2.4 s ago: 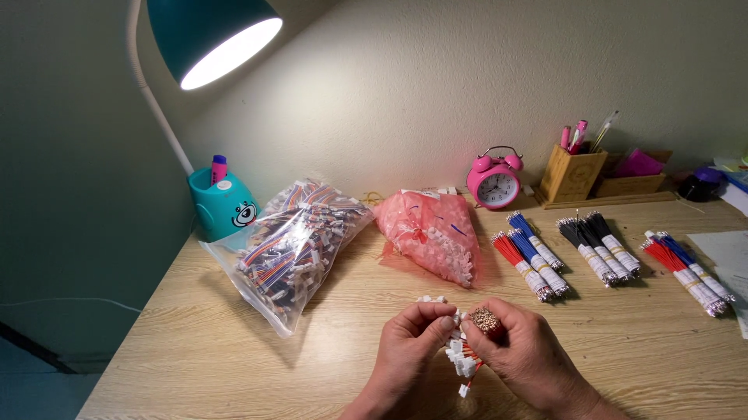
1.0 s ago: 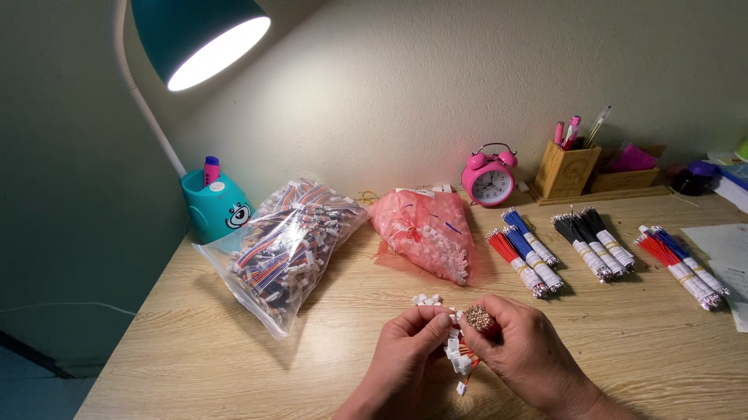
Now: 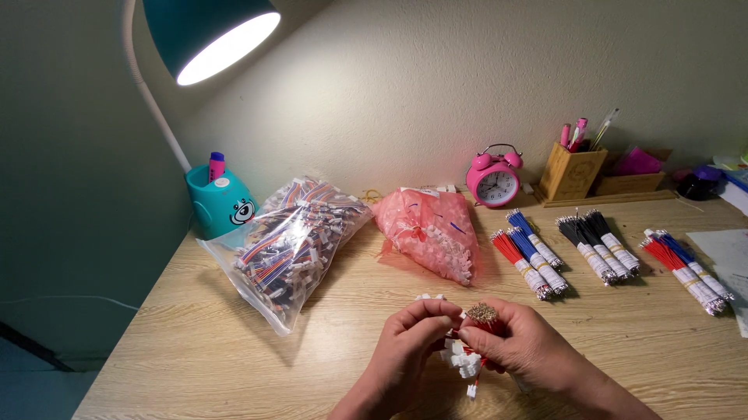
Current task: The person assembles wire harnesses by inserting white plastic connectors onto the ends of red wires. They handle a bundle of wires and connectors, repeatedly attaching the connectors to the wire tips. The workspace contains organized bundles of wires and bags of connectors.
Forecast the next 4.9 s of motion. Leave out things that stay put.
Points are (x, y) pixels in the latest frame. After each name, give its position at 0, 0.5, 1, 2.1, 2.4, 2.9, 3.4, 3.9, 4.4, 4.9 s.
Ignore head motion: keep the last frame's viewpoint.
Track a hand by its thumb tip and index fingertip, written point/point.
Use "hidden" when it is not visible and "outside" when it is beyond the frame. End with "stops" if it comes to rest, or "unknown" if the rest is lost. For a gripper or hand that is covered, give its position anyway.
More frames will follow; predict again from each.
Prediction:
bundle of red wires: (478, 330) (474, 333) (478, 325) (503, 331) (502, 337) (503, 340) (501, 338) (505, 341) (497, 358) (496, 354)
left hand: (453, 321)/(458, 315) (473, 330)/(464, 320) (480, 336)/(448, 302) (485, 341)/(480, 354) (474, 335)/(478, 329) (479, 337)/(478, 334) (475, 335)/(472, 329) (474, 337)/(470, 333) (424, 323)/(425, 314) (439, 332)/(437, 329)
right hand: (461, 333)/(462, 334) (470, 352)/(471, 332) (471, 337)/(463, 323) (489, 332)/(493, 332) (480, 339)/(486, 332) (481, 352)/(485, 344) (487, 341)/(488, 347) (484, 342)/(487, 350) (480, 360)/(475, 362) (482, 352)/(474, 345)

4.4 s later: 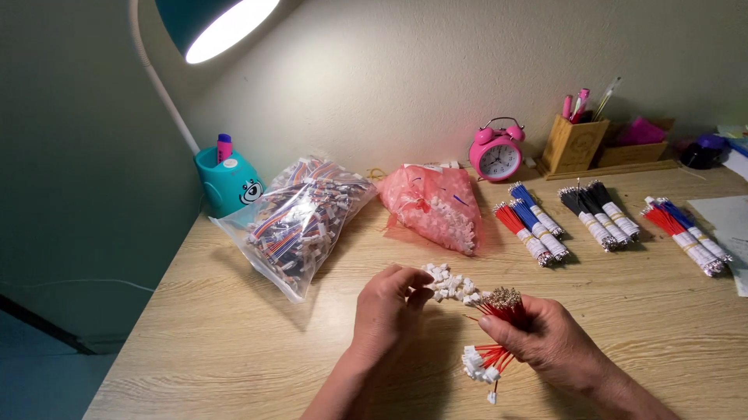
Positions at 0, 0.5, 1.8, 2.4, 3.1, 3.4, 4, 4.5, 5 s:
left hand: (429, 291)/(430, 282) (444, 299)/(441, 296) (464, 301)/(460, 295) (463, 303)/(466, 295) (463, 304)/(467, 300) (464, 303)/(467, 301) (463, 301)/(467, 298) (465, 305)/(469, 302) (468, 307)/(469, 301)
right hand: (483, 324)/(479, 326) (485, 316)/(477, 310) (493, 310)/(490, 314) (492, 312)/(489, 314) (493, 313)/(502, 321) (493, 314)/(497, 321) (490, 311)/(489, 319) (490, 315)/(501, 328) (490, 322)/(507, 332)

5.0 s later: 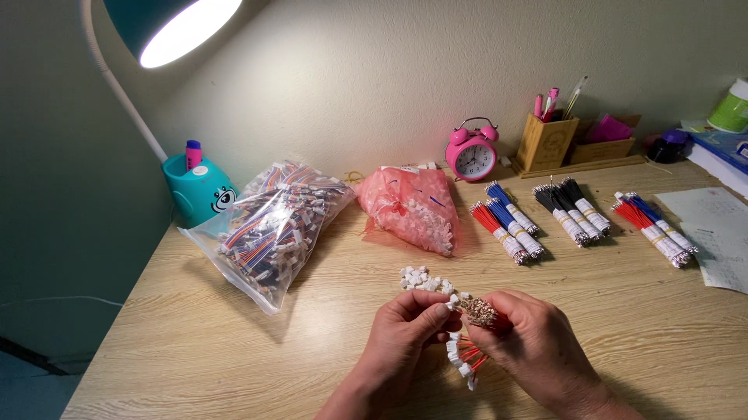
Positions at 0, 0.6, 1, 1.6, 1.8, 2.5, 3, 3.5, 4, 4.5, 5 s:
left hand: (447, 309)/(448, 303) (451, 312)/(450, 306) (447, 309)/(452, 301) (451, 314)/(452, 303) (455, 315)/(457, 306) (454, 309)/(456, 305) (455, 306)/(456, 297) (452, 305)/(452, 295) (459, 311)/(460, 303) (455, 309)/(454, 319) (450, 311)/(449, 307)
right hand: (468, 324)/(485, 333) (469, 322)/(490, 332) (472, 320)/(476, 325) (475, 322)/(493, 332) (463, 328)/(479, 327) (470, 316)/(467, 316) (466, 320)/(463, 319) (463, 323)/(455, 320) (461, 333)/(452, 320) (465, 320)/(455, 315) (473, 324)/(473, 324)

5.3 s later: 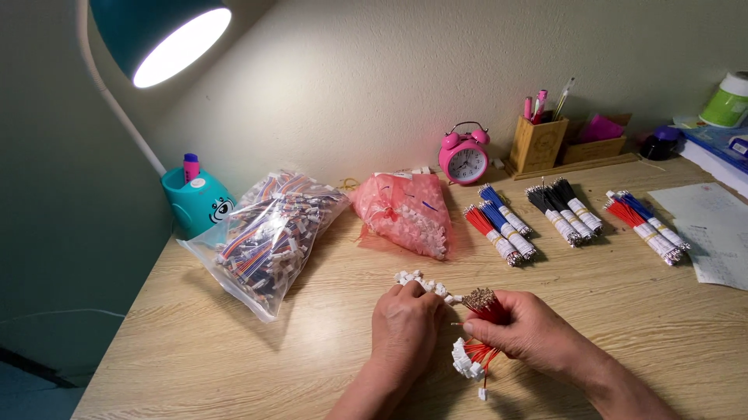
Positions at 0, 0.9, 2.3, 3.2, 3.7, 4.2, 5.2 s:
bundle of red wires: (485, 318) (486, 319) (471, 328) (467, 335) stops
small white plastic connector: hidden (429, 297) (439, 318) stops
left hand: (439, 305)/(435, 311) (425, 300)/(433, 288) (430, 316)/(433, 310) (433, 320)/(438, 314) stops
right hand: (467, 326)/(472, 327) (463, 323)/(464, 327) (459, 329)/(478, 341) (453, 340)/(470, 338) (458, 337)/(459, 329) stops

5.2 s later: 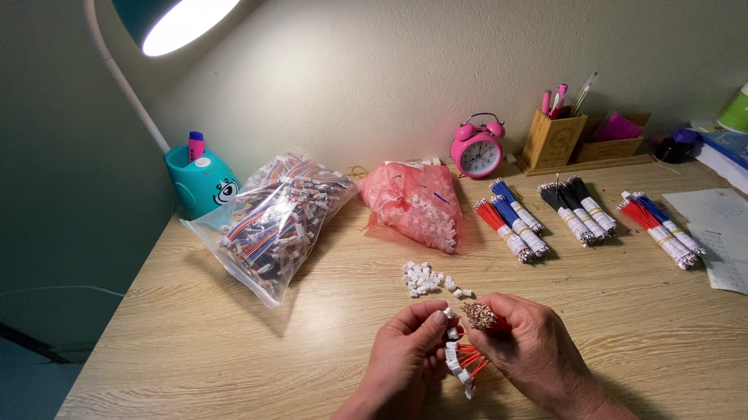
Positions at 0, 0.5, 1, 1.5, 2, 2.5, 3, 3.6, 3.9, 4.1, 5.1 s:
bundle of red wires: (479, 329) (479, 332) (478, 336) (478, 338) (476, 335) (476, 328) (483, 321) (473, 329) (477, 319) (479, 317) (489, 309)
left hand: (444, 315)/(444, 307) (446, 319)/(445, 308) (449, 321)/(448, 312) (452, 325)/(450, 316) (452, 326)/(452, 316) (447, 318)/(446, 309) (447, 317)/(444, 311) (458, 319)/(456, 319) (446, 317)/(446, 322) (447, 316)/(447, 322) (457, 289)/(458, 283)
right hand: (467, 329)/(475, 333) (468, 334)/(488, 340) (472, 344)/(478, 338) (473, 345)/(478, 343) (468, 337)/(481, 344) (463, 324)/(461, 325) (465, 325)/(467, 328) (459, 343)/(445, 331) (456, 321)/(459, 330) (458, 319)/(461, 327) (470, 307)/(477, 317)

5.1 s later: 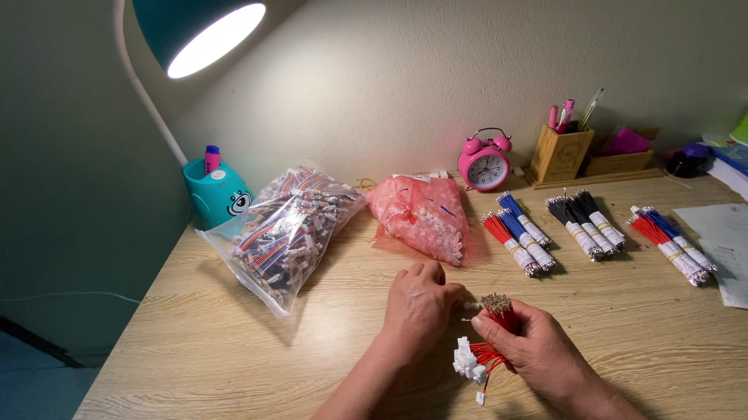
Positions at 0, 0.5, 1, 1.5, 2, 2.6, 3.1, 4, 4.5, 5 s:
bundle of red wires: (496, 323) (492, 325) (491, 331) (490, 336) (489, 339) (486, 344) (487, 341) (491, 329) (479, 339) (487, 329)
small white plastic connector: hidden hidden (446, 316) (454, 322) (453, 324) (458, 328) (457, 327) (453, 333) hidden hidden
left hand: (464, 301)/(465, 296) (437, 298)/(445, 288) (450, 322)/(446, 309) (451, 326)/(454, 315) (450, 329)/(454, 316) (458, 332)/(459, 318) (457, 330)/(456, 317) (454, 337)/(454, 327) (460, 328)/(461, 330) (457, 322)/(455, 332)
right hand: (477, 321)/(484, 331) (475, 324)/(477, 331) (472, 331)/(469, 330) (472, 332)/(473, 340) (473, 334)/(470, 337) (472, 340)/(476, 340) (472, 334)/(470, 340) (468, 333)/(474, 331) (462, 348)/(453, 336) (468, 330)/(467, 330)

